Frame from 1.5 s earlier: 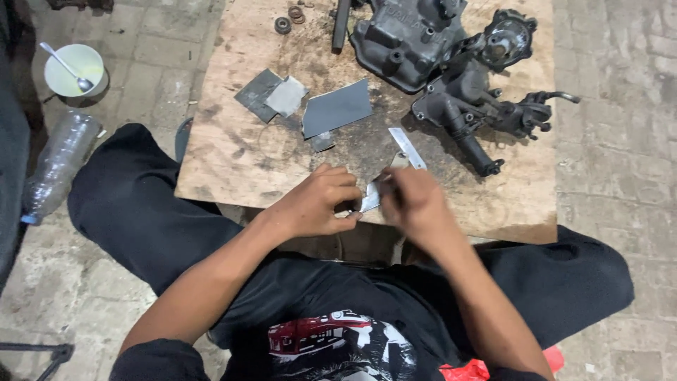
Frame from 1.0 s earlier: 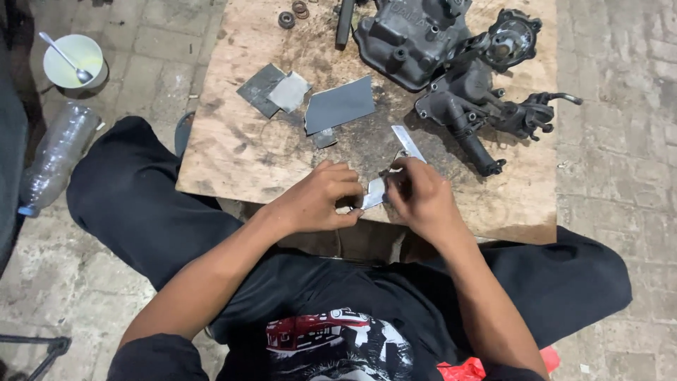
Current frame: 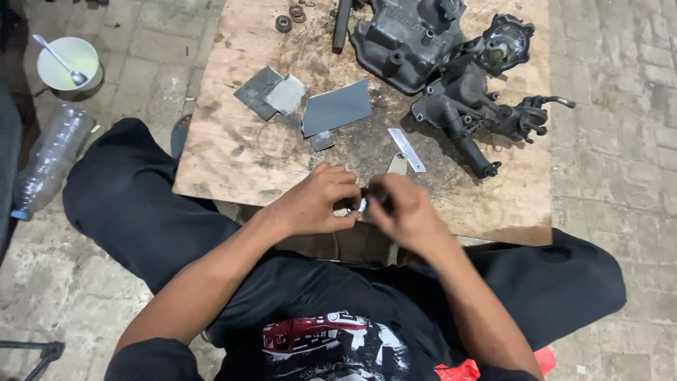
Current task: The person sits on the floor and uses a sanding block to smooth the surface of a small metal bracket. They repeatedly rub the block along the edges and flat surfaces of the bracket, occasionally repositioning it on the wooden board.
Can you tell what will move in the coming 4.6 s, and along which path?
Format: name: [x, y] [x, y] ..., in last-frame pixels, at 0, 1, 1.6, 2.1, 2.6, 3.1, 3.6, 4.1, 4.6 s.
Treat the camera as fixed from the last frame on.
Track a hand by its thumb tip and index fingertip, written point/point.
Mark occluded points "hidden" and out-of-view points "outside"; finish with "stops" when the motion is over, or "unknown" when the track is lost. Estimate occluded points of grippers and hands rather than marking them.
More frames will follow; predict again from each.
angled metal bracket: [366, 202] [370, 196] [371, 194] [368, 199] [369, 196] [378, 189] [374, 192] [362, 200] [372, 195]
small folded sandpaper piece: [376, 196] [383, 190] [386, 194] [378, 191] [381, 183] [396, 174] [388, 178] [375, 190] [383, 182]
left hand: [353, 213]/[354, 206] [354, 214]/[360, 200] [354, 215]/[353, 206] [355, 212]/[357, 203] [356, 211]/[359, 201] [358, 212]/[368, 196] [357, 213]/[370, 193] [357, 212]/[364, 197] [358, 211]/[360, 200]
right hand: [371, 200]/[369, 184] [382, 202]/[380, 182] [382, 205]/[377, 186] [378, 200]/[372, 182] [382, 193]/[379, 170] [394, 182]/[392, 164] [388, 186]/[382, 167] [374, 199]/[368, 179] [379, 194]/[377, 179]

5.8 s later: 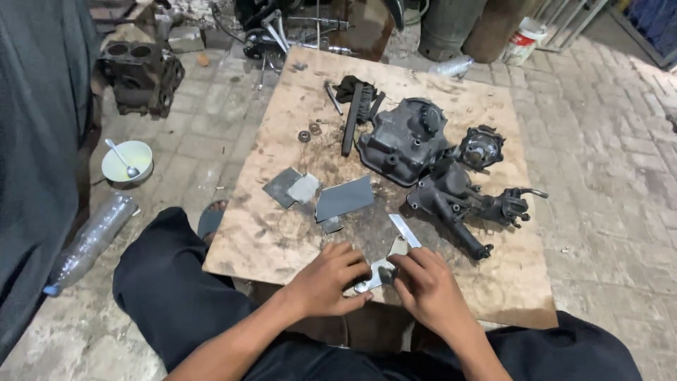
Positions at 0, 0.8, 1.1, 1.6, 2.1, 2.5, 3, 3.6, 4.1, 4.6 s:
angled metal bracket: [378, 271] [383, 270] [383, 268] [382, 267] [374, 262] [376, 263] [367, 271] [371, 268] [362, 266] [368, 267]
small folded sandpaper piece: [387, 274] [392, 273] [392, 271] [397, 264] [379, 267] [394, 252] [375, 254] [381, 251] [372, 267] [377, 251]
left hand: [366, 294]/[365, 277] [370, 291]/[369, 276] [370, 290]/[370, 277] [367, 286]/[367, 274] [365, 283]/[362, 270] stops
right hand: [399, 282]/[390, 261] [399, 284]/[392, 272] [399, 283]/[392, 271] [397, 278]/[392, 262] [380, 280]/[372, 256] [391, 258]/[387, 236] [373, 265]/[371, 245] [379, 260]/[373, 241] [364, 273]/[356, 253] [378, 263]/[374, 240]

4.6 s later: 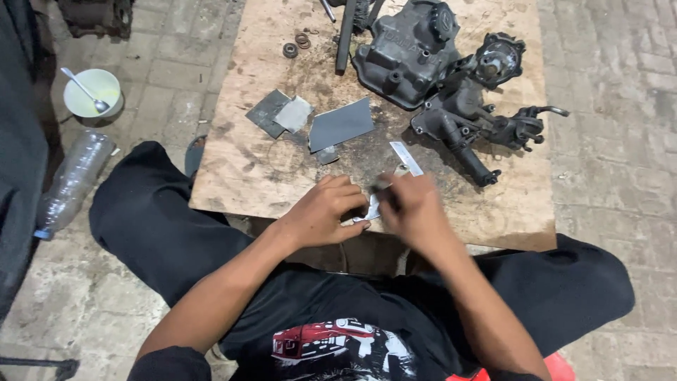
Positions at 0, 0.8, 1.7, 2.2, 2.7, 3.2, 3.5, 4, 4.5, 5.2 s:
small folded sandpaper piece: [383, 190] [417, 185] [401, 196] [390, 204] [383, 209] [401, 201] [396, 205] [407, 195] [394, 200] [385, 204]
right hand: [383, 203]/[379, 178] [416, 196]/[411, 169] [396, 206]/[397, 184] [386, 218]/[380, 198] [384, 220]/[377, 204] [402, 211]/[397, 190] [393, 216]/[390, 195] [402, 204]/[400, 187] [389, 210]/[388, 195] [382, 215]/[380, 203]

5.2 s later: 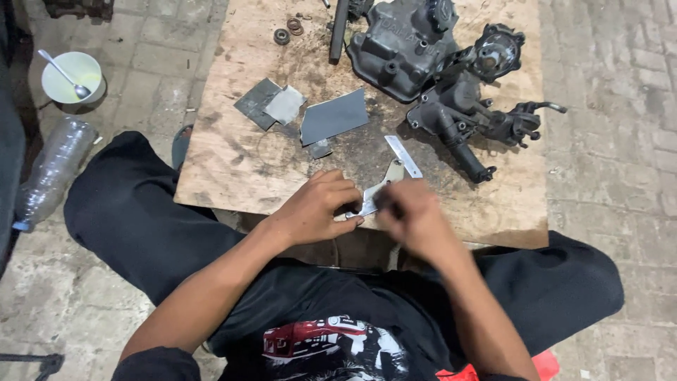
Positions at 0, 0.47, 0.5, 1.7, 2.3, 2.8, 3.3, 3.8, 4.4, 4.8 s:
small folded sandpaper piece: [383, 199] [399, 184] [398, 184] [381, 196] [448, 173] [419, 186] [419, 189] [395, 195] [401, 191] [393, 193]
right hand: [379, 211]/[377, 199] [389, 202]/[386, 180] [394, 198]/[392, 175] [376, 209]/[374, 193] [433, 177]/[439, 162] [414, 198]/[425, 196] [405, 197]/[417, 179] [398, 195]/[389, 193] [406, 194]/[393, 191] [392, 199]/[383, 197]

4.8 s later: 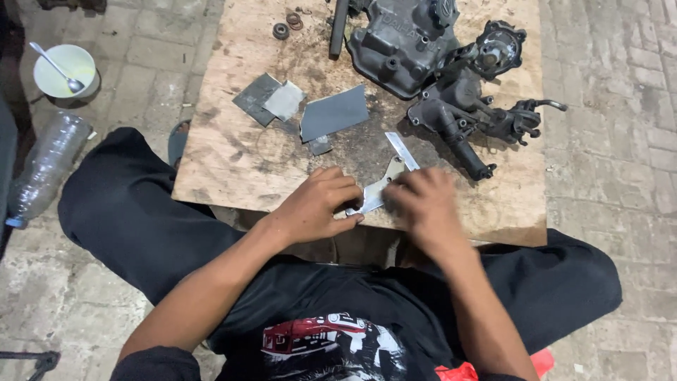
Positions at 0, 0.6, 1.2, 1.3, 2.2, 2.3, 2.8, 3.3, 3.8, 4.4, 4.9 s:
small folded sandpaper piece: [394, 192] [420, 187] [402, 194] [395, 199] [430, 185] [423, 188] [399, 185] [412, 177] [396, 181] [381, 192] [373, 191]
right hand: [393, 198]/[383, 195] [419, 182]/[413, 178] [395, 198]/[398, 199] [386, 204]/[390, 207] [422, 182]/[418, 179] [413, 188]/[410, 183] [399, 188]/[396, 183] [410, 180]/[409, 178] [396, 187]/[394, 181] [382, 197]/[378, 194] [372, 196]/[372, 193]

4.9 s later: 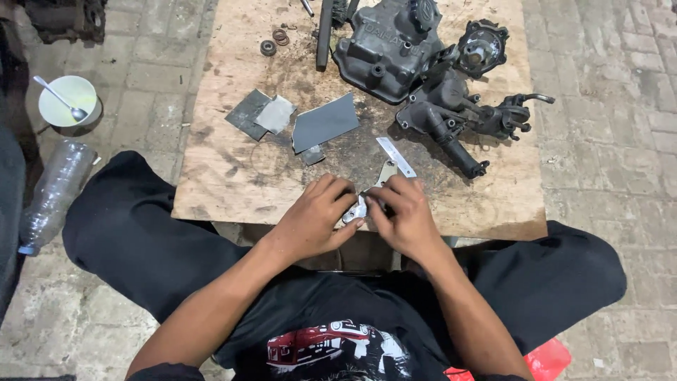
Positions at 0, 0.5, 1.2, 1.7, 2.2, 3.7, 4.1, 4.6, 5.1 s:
angled metal bracket: [364, 201] [362, 203] [369, 199] [371, 199] [372, 200] [376, 196] [377, 192] stops
small folded sandpaper piece: [368, 196] [365, 198] [382, 191] [385, 191] [382, 196] [408, 184] [423, 182] [418, 181] [421, 176]
left hand: [359, 220]/[355, 201] [357, 220]/[355, 201] [358, 222]/[353, 203] [357, 223]/[351, 206] [357, 223]/[353, 206] [357, 222]/[353, 204] [371, 226]/[370, 195] [383, 220]/[382, 183] [372, 209]/[378, 185]
right hand: [367, 200]/[367, 198] [368, 201]/[367, 200] [383, 196]/[381, 190] [384, 195]/[382, 190] [383, 200]/[378, 194] [408, 188]/[404, 187] [423, 185]/[419, 174] [406, 175]/[412, 169] [405, 174]/[411, 173]

